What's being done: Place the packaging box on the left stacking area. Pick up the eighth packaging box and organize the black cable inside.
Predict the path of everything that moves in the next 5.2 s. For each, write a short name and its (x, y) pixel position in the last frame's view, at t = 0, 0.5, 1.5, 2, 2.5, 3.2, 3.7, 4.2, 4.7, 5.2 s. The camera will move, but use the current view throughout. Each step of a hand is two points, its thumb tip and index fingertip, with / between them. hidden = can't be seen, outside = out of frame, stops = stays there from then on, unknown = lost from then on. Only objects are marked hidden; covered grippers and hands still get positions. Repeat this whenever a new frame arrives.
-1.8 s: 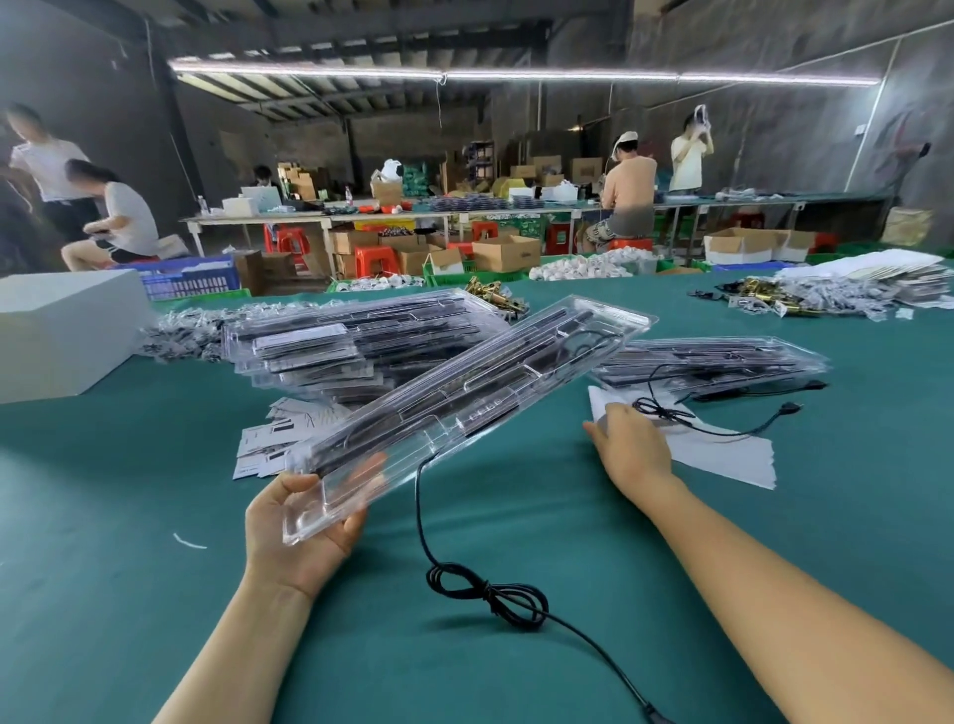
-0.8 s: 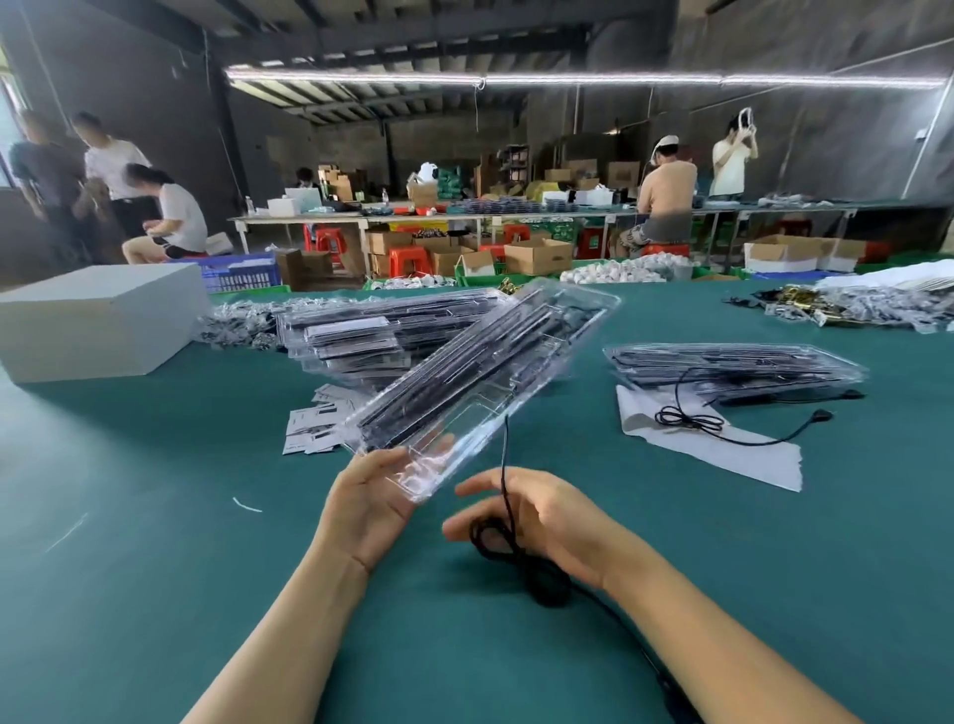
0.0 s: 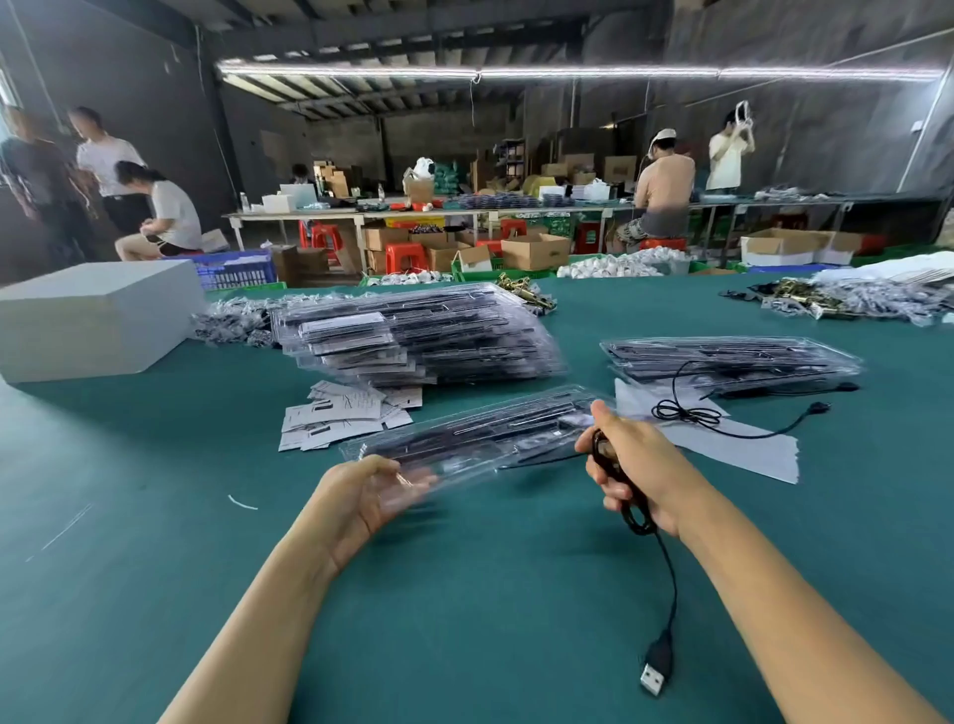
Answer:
black coiled USB cable: (623, 484) (585, 504) (515, 460) (522, 459) (511, 470) (476, 458) (497, 465) (485, 462) (482, 452) (451, 419)
left hand: (402, 468)/(400, 467) (406, 457)/(404, 446) (486, 458)/(490, 479) (513, 477)/(502, 460) (503, 456)/(513, 464) (470, 439)/(486, 435) (497, 444)/(513, 439) (483, 445)/(500, 451) (483, 430)/(498, 444) (465, 413)/(472, 418)
right hand: (588, 400)/(578, 449) (556, 453)/(557, 463) (548, 465)/(544, 442) (524, 467)/(515, 437) (540, 445)/(552, 456) (505, 446)/(493, 438) (508, 459)/(500, 430) (496, 466)/(488, 444) (492, 466)/(490, 444) (454, 482)/(449, 492)

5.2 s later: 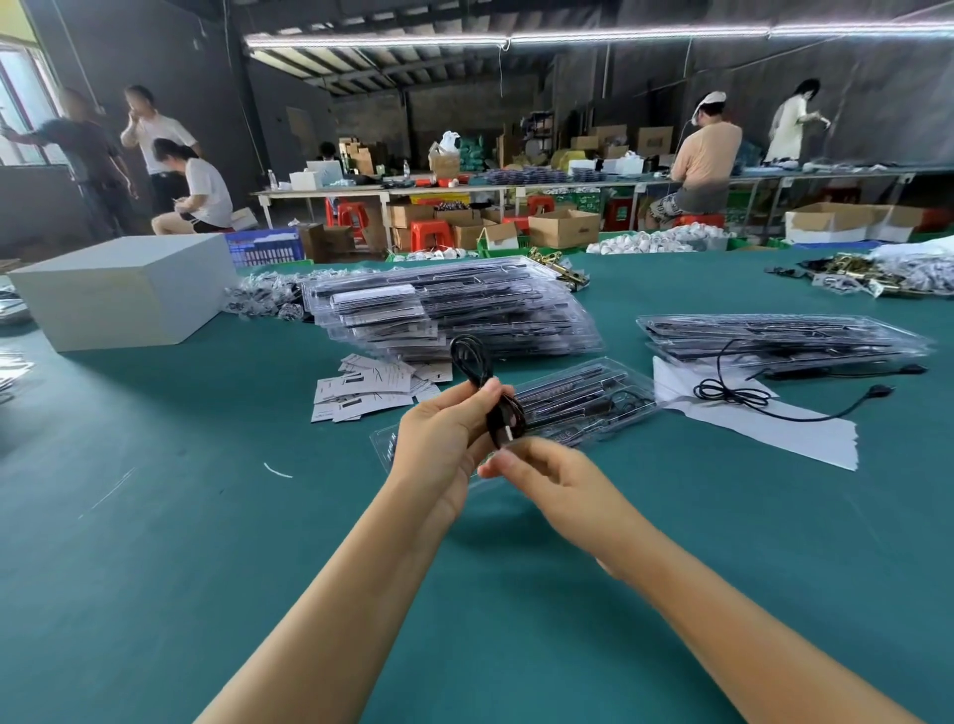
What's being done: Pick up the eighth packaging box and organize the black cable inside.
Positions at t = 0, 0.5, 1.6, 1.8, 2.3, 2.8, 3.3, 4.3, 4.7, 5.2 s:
black coiled USB cable: (487, 391) (484, 439) (496, 485) (488, 490) (491, 477) (521, 454) (520, 457) (517, 454) (496, 467) (461, 472)
left hand: (502, 386)/(510, 390) (486, 431)/(496, 445) (492, 470)/(492, 484) (496, 473)/(484, 475) (492, 451)/(487, 469) (451, 513)/(451, 471) (445, 489)/(449, 485) (395, 455)/(413, 453) (403, 429)/(407, 450) (404, 433)/(402, 455)
right hand: (490, 455)/(484, 466) (500, 493)/(496, 490) (499, 505)/(499, 465) (502, 503)/(501, 472) (510, 479)/(500, 469) (519, 464)/(512, 444) (521, 465)/(512, 446) (519, 461)/(510, 442) (512, 477)/(509, 459) (537, 517)/(508, 505)

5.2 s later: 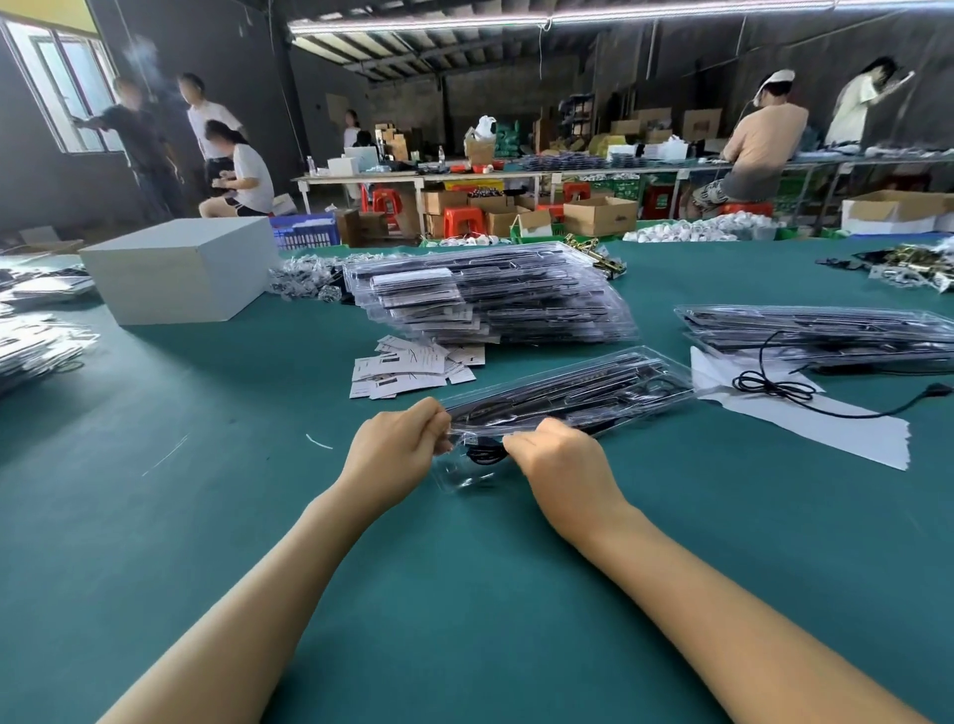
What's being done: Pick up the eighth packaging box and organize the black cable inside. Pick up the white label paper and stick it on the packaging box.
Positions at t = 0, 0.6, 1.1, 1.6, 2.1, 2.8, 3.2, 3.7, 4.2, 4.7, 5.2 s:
small white label card: hidden hidden hidden hidden hidden hidden (426, 362) (450, 339) (576, 408) (570, 422) (509, 457)
left hand: (441, 410)/(438, 432) (456, 437)/(450, 445) (480, 577)/(493, 538) (517, 490)/(503, 434) (524, 492)/(499, 441) (519, 497)/(504, 464) (509, 496)/(504, 496) (518, 487)/(493, 444) (520, 485)/(499, 446) (518, 488)/(504, 456) (492, 478)/(478, 483)
right hand: (568, 499)/(540, 485) (525, 473)/(515, 436) (509, 468)/(506, 432) (516, 468)/(501, 428) (545, 413)/(542, 422) (413, 380)/(424, 345) (412, 378)/(423, 380) (475, 345)/(481, 343) (596, 424)/(576, 405) (597, 427)/(592, 423) (546, 461)/(541, 468)

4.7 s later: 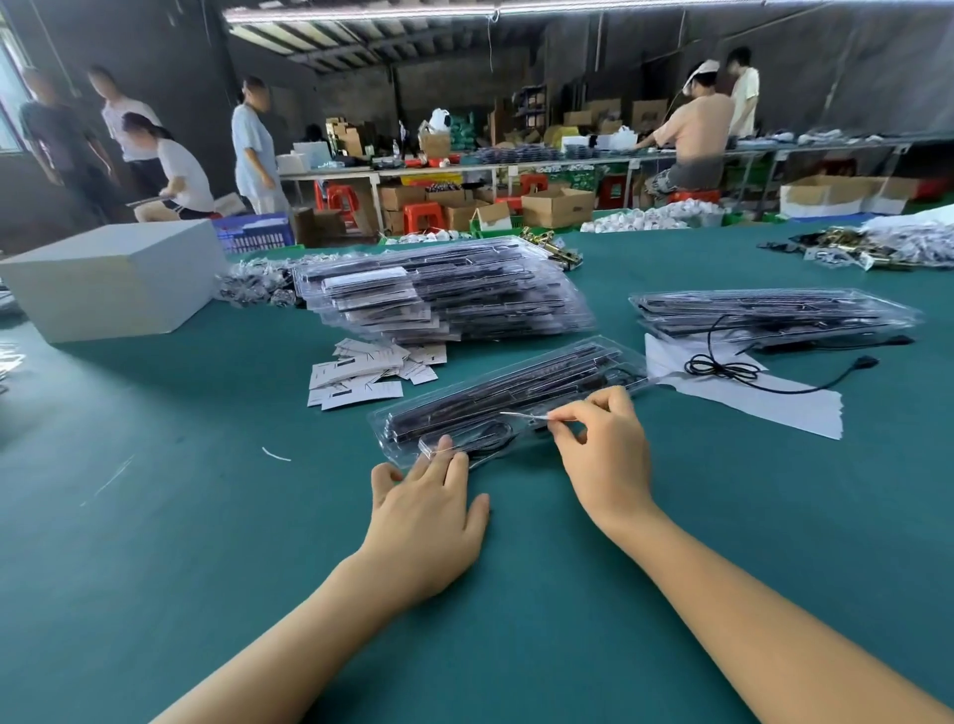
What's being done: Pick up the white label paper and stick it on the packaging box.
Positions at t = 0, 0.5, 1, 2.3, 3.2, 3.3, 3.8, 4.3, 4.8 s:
small white label card: (531, 417) (471, 457) (473, 440) (473, 445) (475, 439) stops
left hand: (483, 486)/(467, 455) (455, 479)/(442, 484) (464, 493)/(436, 489) (443, 518)/(433, 491) (448, 523)/(438, 493) (449, 523)/(437, 494) (460, 503)/(459, 456) (464, 497)/(459, 466) (452, 505)/(452, 489)
right hand: (557, 420)/(552, 416) (507, 457)/(503, 465) (512, 451)/(514, 464) (534, 491)/(517, 482) (509, 496)/(490, 494) (494, 509)/(479, 476) (460, 486)/(461, 444) (459, 478)/(465, 428) (482, 498)/(485, 497)

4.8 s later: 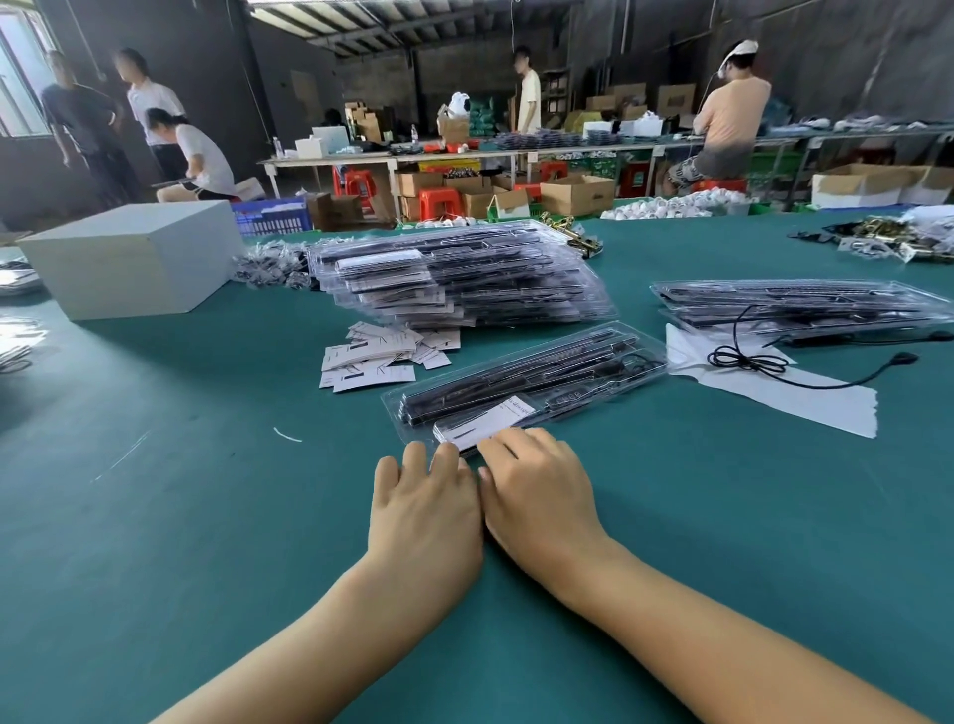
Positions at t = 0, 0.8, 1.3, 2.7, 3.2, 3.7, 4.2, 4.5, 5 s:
clear plastic blister package: (528, 387) (522, 386) (530, 380) (536, 384) (542, 390) (739, 124) (581, 329) (555, 345) (532, 378)
black coiled USB cable: hidden hidden hidden hidden hidden (757, 144) (709, 336) (670, 351) (645, 386)
small white label card: (484, 422) (476, 422) (469, 426) (462, 425) (473, 409) (787, 98) (717, 331) (678, 349) (649, 391)
left hand: (461, 491)/(461, 475) (430, 431)/(433, 436) (410, 434)/(421, 448) (404, 428)/(407, 432) (359, 373)/(409, 414) (375, 381)/(411, 422) (400, 375)/(427, 358) (407, 396)/(418, 365) (397, 396)/(408, 402)
right hand: (492, 485)/(496, 484) (493, 467)/(477, 457) (567, 419)/(543, 420) (501, 455)/(534, 397) (548, 432)/(532, 389) (678, 223)/(669, 251) (633, 330)/(602, 331) (593, 360)/(584, 362) (679, 364)/(691, 367)

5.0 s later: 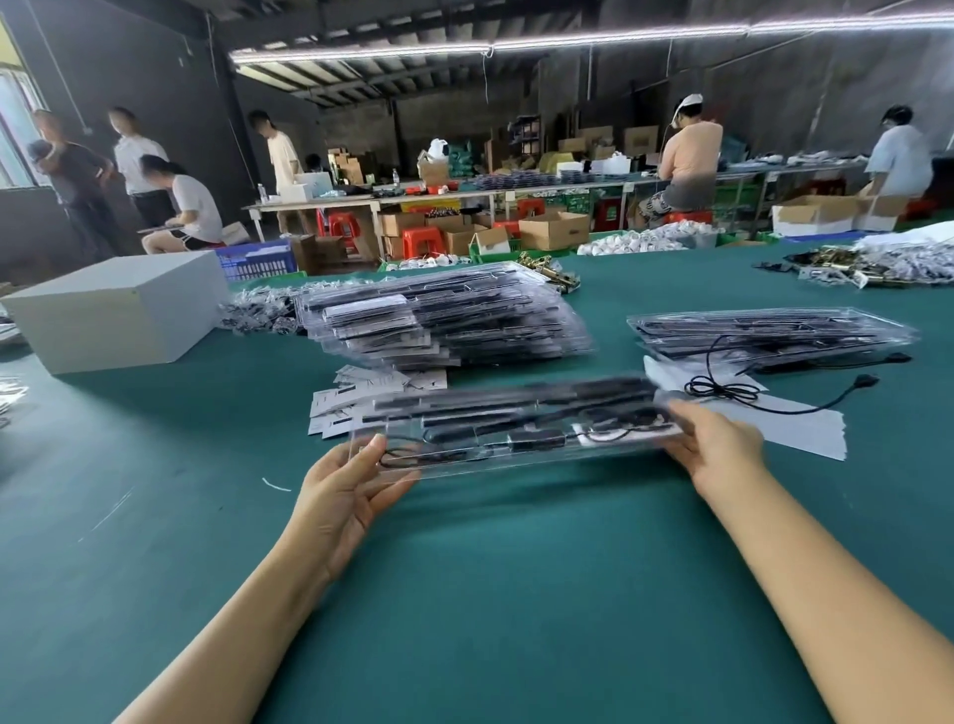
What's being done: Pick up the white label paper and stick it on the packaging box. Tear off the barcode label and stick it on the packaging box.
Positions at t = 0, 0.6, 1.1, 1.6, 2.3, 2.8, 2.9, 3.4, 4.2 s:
clear plastic blister package: (514, 427) (517, 466) stops
black coiled USB cable: (620, 427) (626, 460) stops
small white label card: (623, 433) (631, 472) (631, 472) (631, 472) (631, 472) hidden hidden hidden hidden
white barcode sticker sheet: (748, 411) (748, 411) (768, 430) (771, 429) (688, 366) (542, 436) (505, 450) (499, 465) (593, 487)
left hand: (386, 442)/(397, 446) (425, 475)/(424, 442) (427, 486)/(422, 447) (420, 478)/(386, 486) (424, 474)/(389, 451) (458, 465)/(467, 455) (440, 469)/(462, 464) (436, 461)/(456, 463) (499, 493)/(515, 465)
right hand: (657, 397)/(668, 400) (696, 417)/(708, 403) (711, 448)/(699, 451) (683, 435)/(721, 436) (642, 411)/(656, 370) (539, 501)/(497, 467) (541, 508)/(501, 469) (522, 519)/(548, 507) (510, 495)/(520, 467)

